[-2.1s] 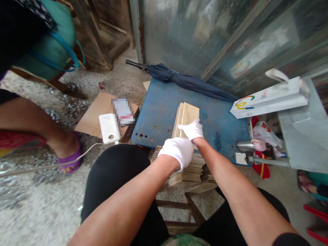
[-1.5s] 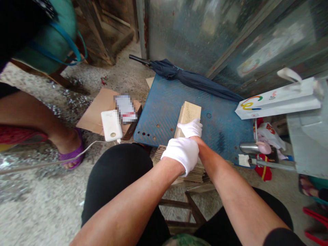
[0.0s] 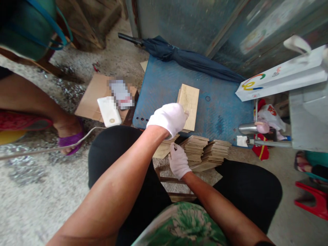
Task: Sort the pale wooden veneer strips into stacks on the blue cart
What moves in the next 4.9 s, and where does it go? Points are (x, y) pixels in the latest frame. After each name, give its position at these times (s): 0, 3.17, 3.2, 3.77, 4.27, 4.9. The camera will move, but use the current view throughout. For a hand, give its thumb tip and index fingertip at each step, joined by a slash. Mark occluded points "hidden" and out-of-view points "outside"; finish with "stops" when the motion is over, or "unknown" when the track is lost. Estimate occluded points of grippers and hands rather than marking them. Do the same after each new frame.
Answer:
pale wooden veneer strip: (163, 149) (191, 105) stops
left hand: (188, 114)/(180, 119) (191, 133)/(189, 133) (191, 135)/(188, 134) (188, 142)/(187, 141) (190, 124)/(185, 123) (192, 117)/(179, 123)
right hand: (171, 154)/(171, 144) (179, 109)/(198, 104) (178, 109)/(197, 103) (175, 97)/(184, 102) unknown

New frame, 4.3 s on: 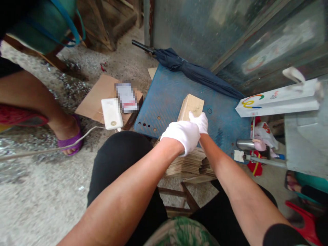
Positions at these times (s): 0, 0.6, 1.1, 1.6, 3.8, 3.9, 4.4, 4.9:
pale wooden veneer strip: hidden (165, 159) (165, 159) hidden hidden hidden hidden (191, 117)
left hand: (197, 137)/(191, 135) (200, 131)/(185, 134) (200, 132)/(186, 135) (197, 137)/(188, 136) unknown

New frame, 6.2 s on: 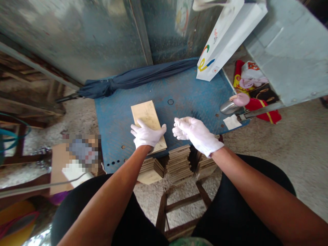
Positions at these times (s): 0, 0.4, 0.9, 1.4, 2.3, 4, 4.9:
pale wooden veneer strip: (150, 177) (150, 177) (150, 177) (150, 177) (150, 177) (154, 196) (158, 154)
left hand: (165, 126)/(138, 120) (165, 130)/(138, 119) (164, 131)/(138, 119) (139, 137)/(125, 132) (154, 186)/(145, 169) (138, 213)/(137, 218) (143, 157)/(150, 153)
right hand: (172, 118)/(176, 125) (171, 120)/(176, 126) (171, 126)/(177, 131) (178, 123)/(184, 128) (183, 131)/(188, 138) (164, 200)/(165, 187) (160, 164)/(159, 158)

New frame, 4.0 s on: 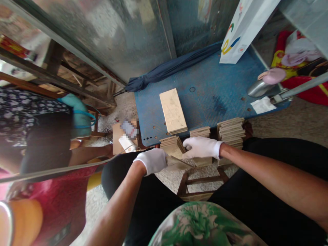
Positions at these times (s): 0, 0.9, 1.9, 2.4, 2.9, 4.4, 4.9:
pale wooden veneer strip: (177, 163) (180, 129) (174, 116) (171, 110) stops
left hand: (165, 164)/(164, 165) (168, 124)/(173, 126) unknown
right hand: (183, 157)/(185, 151) (180, 127)/(180, 127) (186, 117)/(186, 122) (183, 118)/(189, 124) (183, 119)/(188, 125) (179, 123)/(182, 114) (185, 120)/(188, 117)

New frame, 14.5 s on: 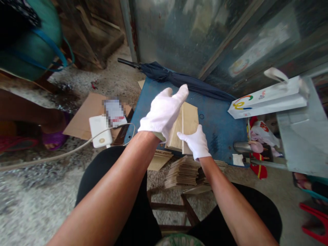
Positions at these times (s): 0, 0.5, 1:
pale wooden veneer strip: (190, 127) (186, 123) (184, 125)
right hand: (178, 134)/(198, 125) (173, 130)/(195, 124) (175, 142)/(178, 137)

